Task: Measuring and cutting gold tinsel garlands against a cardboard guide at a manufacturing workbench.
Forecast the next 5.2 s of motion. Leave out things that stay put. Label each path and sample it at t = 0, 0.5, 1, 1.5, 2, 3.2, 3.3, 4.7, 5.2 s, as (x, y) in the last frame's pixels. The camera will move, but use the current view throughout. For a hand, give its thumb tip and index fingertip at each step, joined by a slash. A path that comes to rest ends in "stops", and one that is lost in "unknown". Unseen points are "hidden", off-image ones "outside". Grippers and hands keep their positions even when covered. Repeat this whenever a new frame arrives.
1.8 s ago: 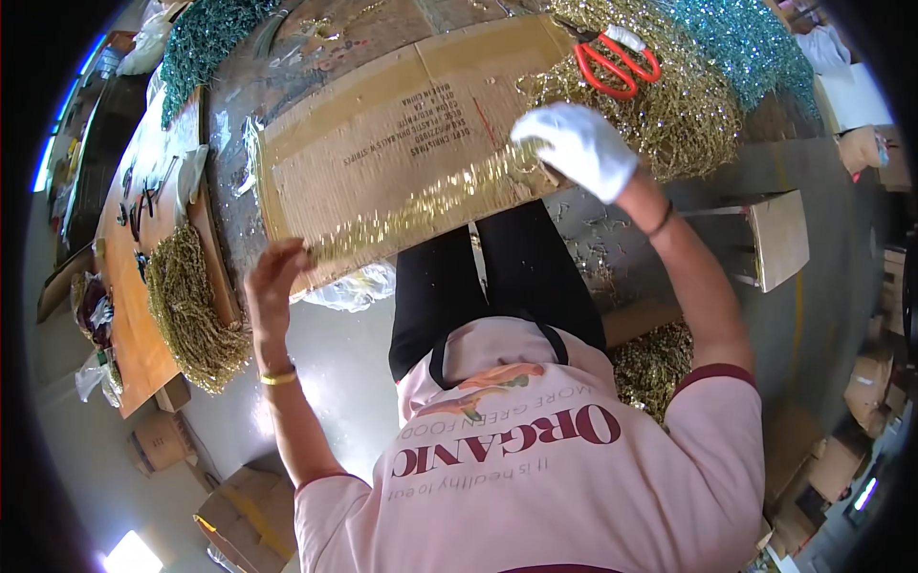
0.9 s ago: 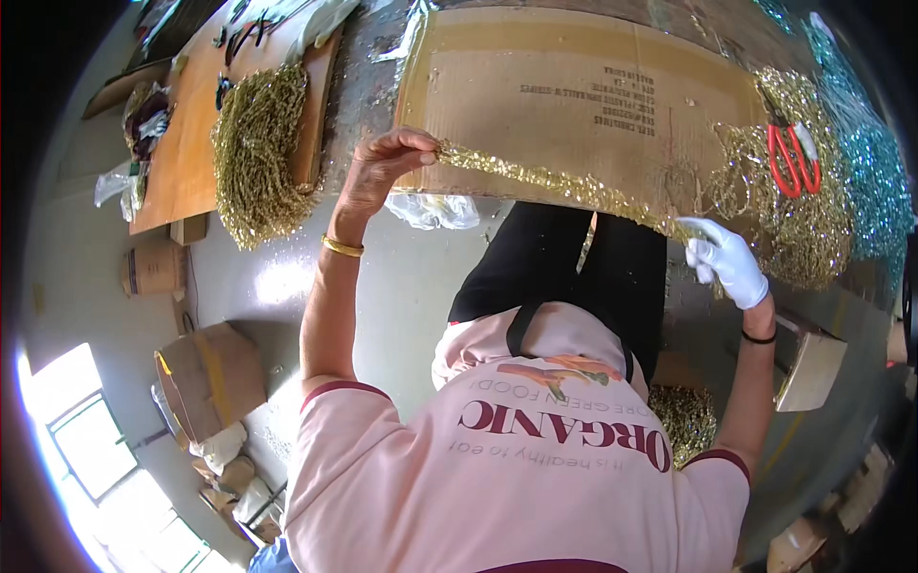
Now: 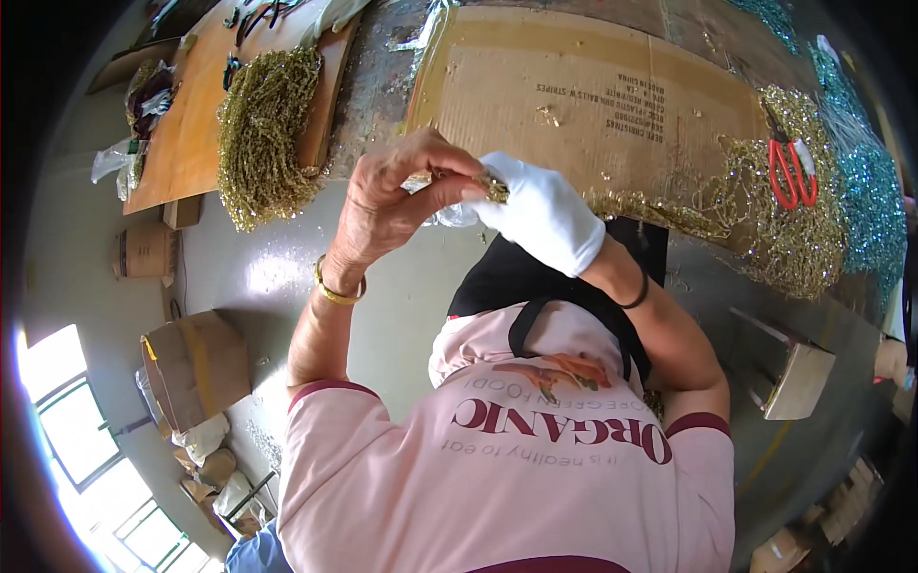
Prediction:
bunch of gold tinsel strands: (617, 205) (545, 253) (551, 224) (537, 178) (542, 179) (548, 180) (544, 180) (577, 190) (581, 190)
left hand: (474, 193)/(474, 171) (379, 199)/(383, 187) (383, 195)/(386, 189) (394, 173)/(396, 163) (392, 168)/(398, 159) (513, 238)/(519, 231) (482, 238)/(486, 229) (399, 169)/(403, 160) (411, 179)/(417, 166)
right hand: (465, 212)/(462, 167) (630, 321)/(625, 296) (660, 279)/(659, 251) (668, 218)/(663, 184) (670, 223)/(674, 190) (675, 223)/(678, 194) (674, 219)/(677, 192) (437, 181)/(432, 157) (430, 194)/(434, 165)

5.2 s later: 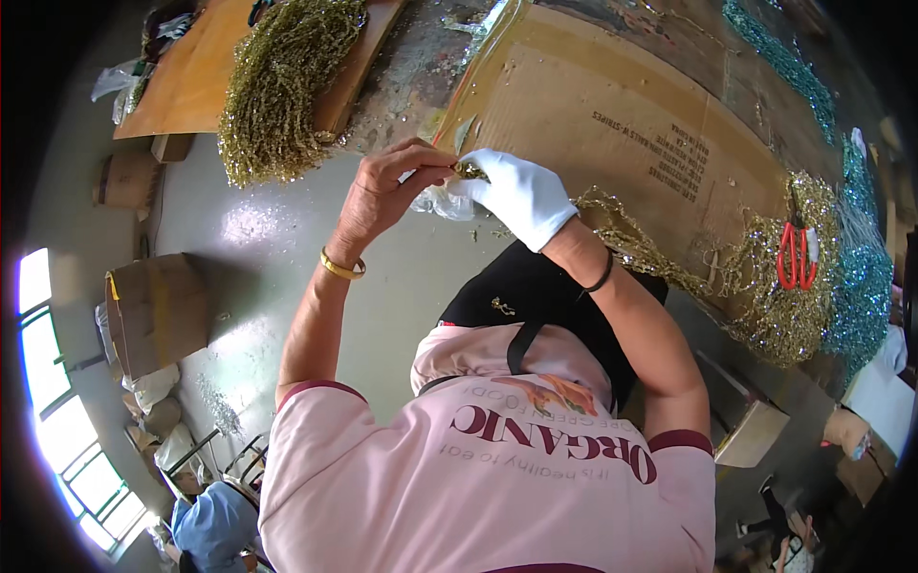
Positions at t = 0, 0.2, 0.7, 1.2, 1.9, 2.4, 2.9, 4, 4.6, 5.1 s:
bunch of gold tinsel strands: (614, 232) (633, 239) (567, 271) (583, 224) (554, 194) (570, 209) (594, 211) (613, 230) (609, 232) (601, 227)
left hand: (443, 173)/(454, 161) (447, 181)/(458, 172) (379, 158)/(386, 144) (389, 144)/(399, 135) (404, 138)/(414, 128) (416, 142)/(428, 135) (410, 113)/(421, 104) (640, 229)/(662, 218) (660, 217)/(659, 216) (645, 194)/(643, 191)
right hand: (459, 194)/(469, 163) (475, 202)/(474, 184) (631, 347)/(623, 324) (677, 288)/(686, 261) (616, 257)/(627, 247) (665, 263)/(668, 255) (713, 242)/(706, 218) (654, 252)/(652, 241) (709, 241)/(653, 200) (662, 207)/(656, 203)

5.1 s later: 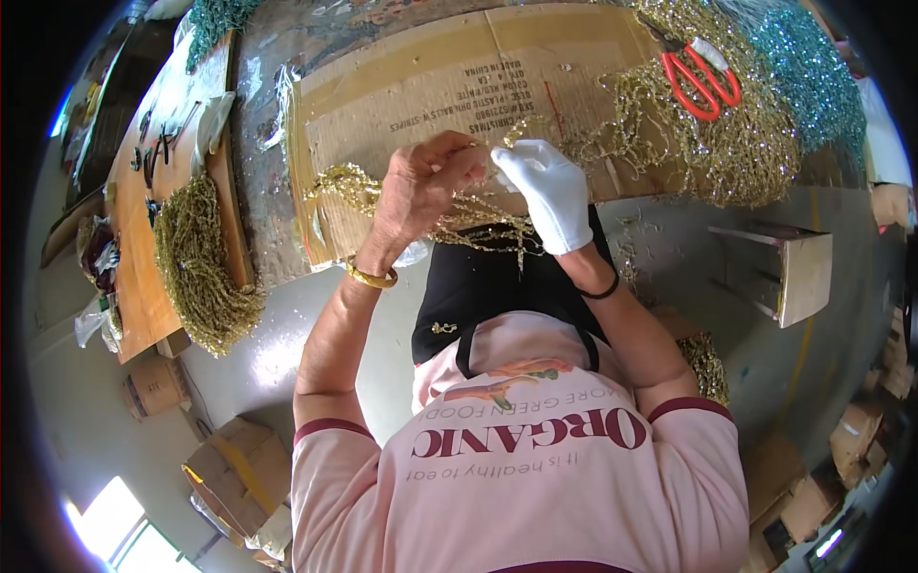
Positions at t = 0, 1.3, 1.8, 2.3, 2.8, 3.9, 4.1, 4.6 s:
bunch of gold tinsel strands: (462, 215) (437, 207) (444, 208) (455, 221) (453, 220) (464, 216) (467, 202) (462, 203)
left hand: (474, 157)/(478, 152) (353, 114)/(354, 104) (410, 160)/(413, 124) (452, 149)/(469, 127) (440, 140)/(472, 121) (467, 119)/(487, 76) (371, 200)/(368, 175) (404, 241)/(403, 226)
right hand: (501, 153)/(501, 151) (550, 248)/(523, 237) (557, 204)/(552, 224) (559, 235)/(551, 245) (562, 255)/(558, 262) (575, 238)/(560, 221) (634, 224)/(608, 253) (662, 238)/(647, 241)

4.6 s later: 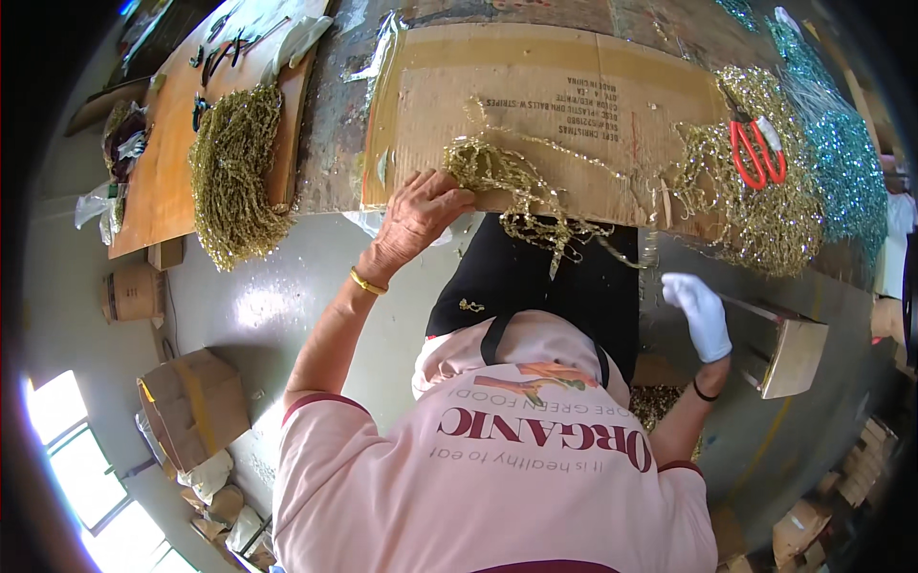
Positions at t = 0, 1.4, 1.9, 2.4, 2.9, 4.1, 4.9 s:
bunch of gold tinsel strands: (528, 193) (472, 191) (497, 244) (499, 187) (508, 189) (565, 192) (506, 191)
left hand: (462, 210)/(468, 195) (209, 91)/(229, 71) (308, 216)/(312, 211) (350, 195)/(354, 190) (356, 194)/(359, 187) (551, 219)/(571, 191) (368, 189)/(365, 164)
right hand: (690, 278)/(674, 279) (582, 301)/(567, 267) (619, 292)/(610, 268) (641, 209)/(635, 177) (644, 211)/(644, 182) (639, 212)/(640, 186) (631, 209)/(632, 192)

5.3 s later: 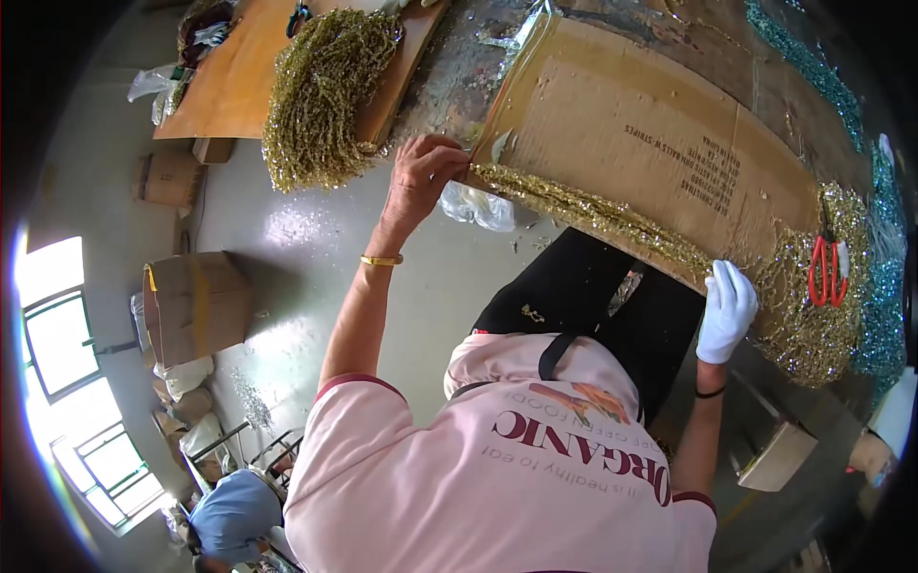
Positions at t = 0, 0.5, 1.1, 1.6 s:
left hand: (455, 164)/(463, 153) (455, 165)/(463, 157) (455, 164)/(463, 155) (445, 146)/(456, 130)

